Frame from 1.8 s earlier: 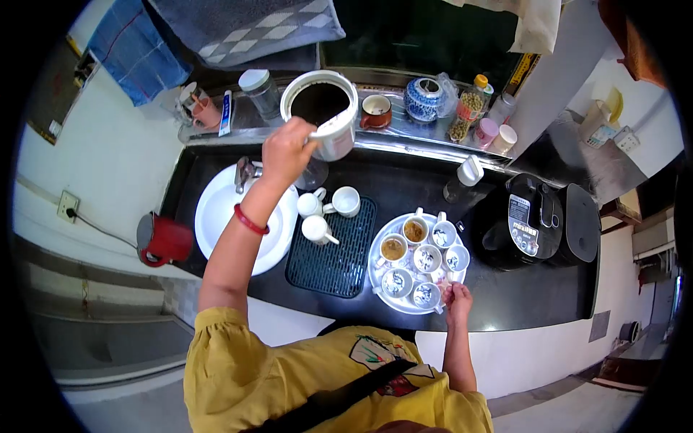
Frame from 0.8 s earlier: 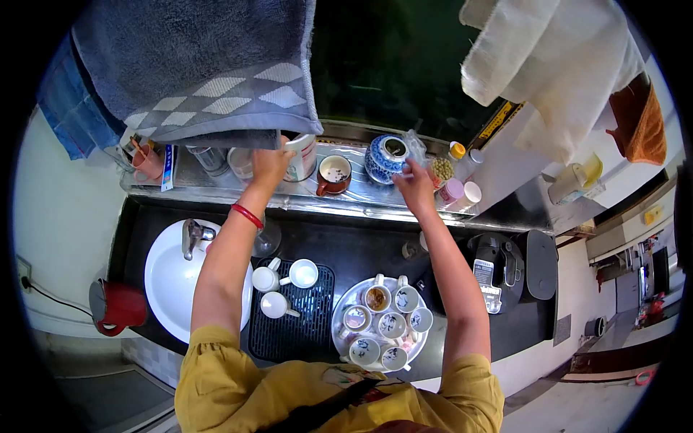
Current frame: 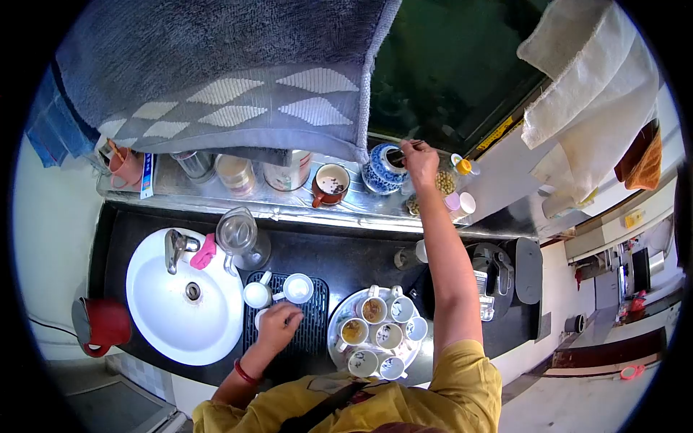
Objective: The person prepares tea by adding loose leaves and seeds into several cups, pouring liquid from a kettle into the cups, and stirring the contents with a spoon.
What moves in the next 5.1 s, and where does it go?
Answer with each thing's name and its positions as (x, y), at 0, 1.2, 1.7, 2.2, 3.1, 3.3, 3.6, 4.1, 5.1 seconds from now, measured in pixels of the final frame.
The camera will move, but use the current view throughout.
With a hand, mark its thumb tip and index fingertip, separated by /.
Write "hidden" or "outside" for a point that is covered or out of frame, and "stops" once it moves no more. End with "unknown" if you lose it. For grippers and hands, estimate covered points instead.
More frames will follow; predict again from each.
small metal tongs: (398, 157) (399, 161) (398, 158) (401, 162) (414, 173) (415, 173) (415, 174) (405, 164) hidden
yellow-green clump of preserved peel: hidden hidden hidden hidden (398, 159) (400, 161) (400, 161) (386, 166) (379, 336)
left hand: (301, 315)/(298, 314) (320, 330)/(317, 328) (324, 332)/(321, 330) (325, 333)/(322, 330) (383, 178)/(380, 161) (392, 170)/(396, 150) (394, 165)/(398, 152) (381, 164)/(386, 167) (374, 334)/(379, 333)
right hand: (405, 142)/(405, 148) (407, 148)/(402, 157) (406, 145)/(400, 152) (416, 152)/(410, 160) (434, 176)/(425, 179) (428, 177)/(423, 180) (425, 177)/(422, 179) (401, 162)/(405, 161) (389, 338)/(386, 335)

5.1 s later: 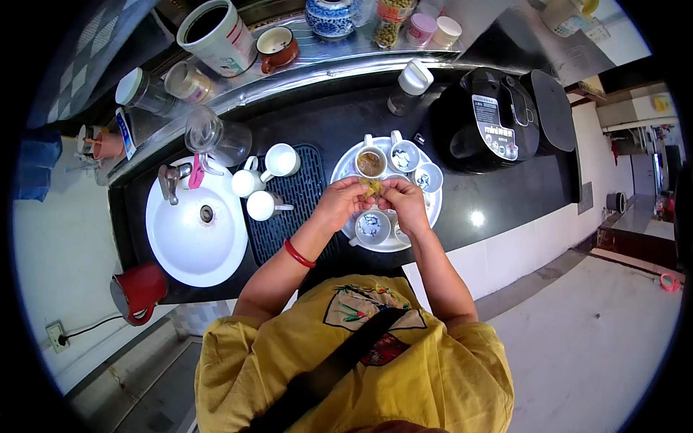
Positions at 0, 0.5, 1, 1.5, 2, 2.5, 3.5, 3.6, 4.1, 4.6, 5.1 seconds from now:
yellow-green clump of preserved peel: (371, 187) (382, 185) (395, 183) (391, 184) (392, 186) (405, 200) (403, 205) (399, 206) (390, 208) (378, 220) (369, 229)
left hand: (363, 185)/(370, 183) (381, 189)/(382, 185) (390, 185)/(390, 181) (388, 185)/(389, 183) (392, 189)/(393, 186) (408, 204)/(407, 200) (397, 207)/(397, 202) (397, 208)/(395, 204) (386, 212)/(382, 206) (378, 223)/(380, 215) (369, 233)/(370, 226)
right hand: (383, 188)/(381, 185) (389, 190)/(390, 186) (403, 182)/(400, 180) (416, 159)/(413, 158) (428, 170)/(427, 164) (417, 196)/(415, 193) (411, 202)/(409, 200) (408, 204)/(405, 202) (407, 199)/(405, 197) (390, 221)/(386, 209) (383, 229)/(383, 225)

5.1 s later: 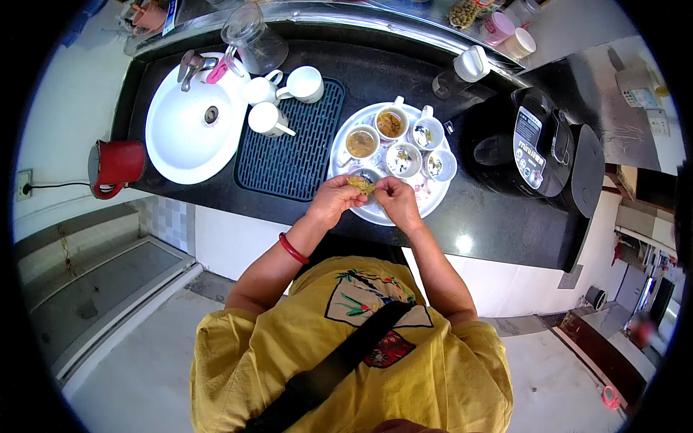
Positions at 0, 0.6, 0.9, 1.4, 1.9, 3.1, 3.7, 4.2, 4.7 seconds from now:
yellow-green clump of preserved peel: (361, 185) (355, 191) (356, 191) (354, 190) (338, 186) (371, 211) (381, 221) (384, 220) (383, 212)
left hand: (359, 188)/(363, 183) (355, 195)/(354, 186) (354, 194)/(352, 187) (355, 194)/(353, 187) (348, 192)/(348, 185) (368, 215)/(371, 210) (383, 220)/(383, 220) (384, 220)/(383, 220) (382, 211)/(382, 212)
right hand: (375, 192)/(377, 189) (367, 195)/(368, 193) (367, 194)/(368, 192) (368, 195)/(368, 190) (370, 194)/(371, 187) (388, 223)/(388, 222) (386, 227)/(387, 226) (392, 227)/(393, 225) (405, 222)/(406, 216)

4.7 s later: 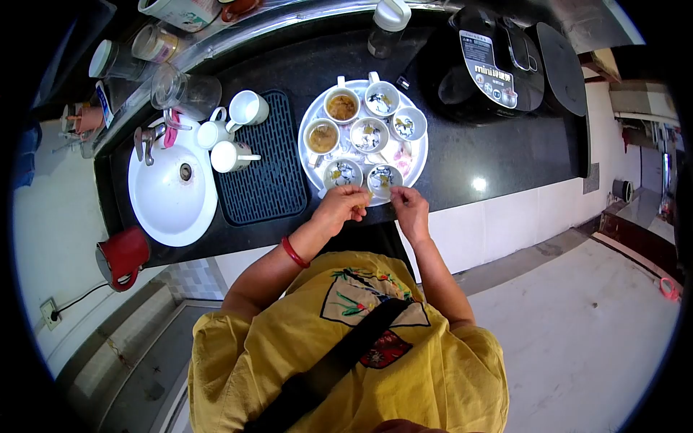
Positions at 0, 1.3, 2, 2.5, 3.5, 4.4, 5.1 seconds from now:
yellow-green clump of preserved peel: (368, 195) (383, 151) (381, 149) (351, 153) outside hidden hidden
left hand: (367, 195)/(367, 196) (382, 151)/(386, 148) (374, 147)/(378, 143) (343, 152)/(347, 145) outside (180, 193)/(186, 186) (167, 236)/(170, 232)
right hand: (395, 196)/(394, 189) (393, 157)/(392, 148) (395, 147)/(394, 149) (387, 98)/(386, 94) (423, 139)/(421, 135) (293, 162)/(294, 163) (143, 196)/(146, 196)

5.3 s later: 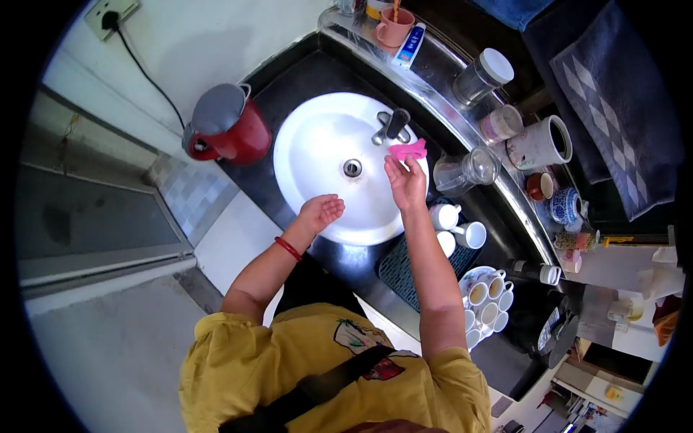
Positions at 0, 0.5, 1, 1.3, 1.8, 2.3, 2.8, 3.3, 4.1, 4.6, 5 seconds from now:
gray towel with diamond pattern: (615, 114) (615, 114) (615, 114) (615, 114) (615, 114) (615, 114) (615, 114) (592, 128) (616, 134) (623, 120) (617, 120)
left hand: (332, 195)/(336, 197) (368, 149)/(371, 153) (376, 149)/(381, 150) (372, 150)/(374, 154) (367, 152)/(368, 155) (369, 155)/(369, 158) (361, 169)/(367, 159) (560, 144)/(566, 123) (634, 137)/(621, 127) (605, 156)/(599, 120) (452, 212)/(453, 205)
right hand: (407, 158)/(401, 157) (406, 127)/(406, 125) (409, 125)/(405, 124) (389, 153)/(386, 151) (369, 148)/(368, 147) (397, 142)/(405, 123) (409, 152)/(421, 139) (616, 185)/(613, 170) (622, 141)/(618, 126) (531, 204)/(527, 191) (587, 248)/(589, 248)

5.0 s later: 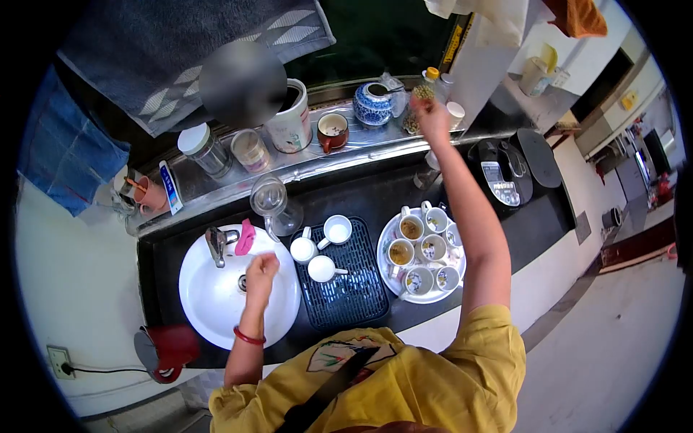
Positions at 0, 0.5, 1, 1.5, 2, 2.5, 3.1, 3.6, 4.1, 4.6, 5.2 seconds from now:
clear plastic bottle of green beans: (421, 100) (419, 107) (375, 255) (359, 342) (419, 332) (435, 335) (432, 334) (425, 332) (425, 335) stops
yellow bottle cap: (431, 74) (427, 82) (395, 232) (399, 332) (477, 306) (488, 299) (497, 272) (486, 264) stops
left hand: (275, 261)/(273, 255) (323, 281)/(324, 279) (390, 287)/(359, 247) (371, 358)/(375, 324) (441, 345)/(447, 321) (462, 341)/(463, 318) (454, 342)/(457, 321) (453, 339)/(441, 314) (449, 339)/(436, 324) (448, 344)/(432, 330) (446, 346)/(433, 329)
right hand: (414, 107)/(420, 102) (421, 87)/(430, 78) (381, 241)/(403, 226) (396, 333)/(403, 326) (475, 313)/(473, 312) (481, 307)/(477, 293) (486, 283)/(490, 278) (481, 266)/(479, 262) (459, 296)/(454, 301) (452, 305)/(449, 310) (454, 297)/(450, 302)

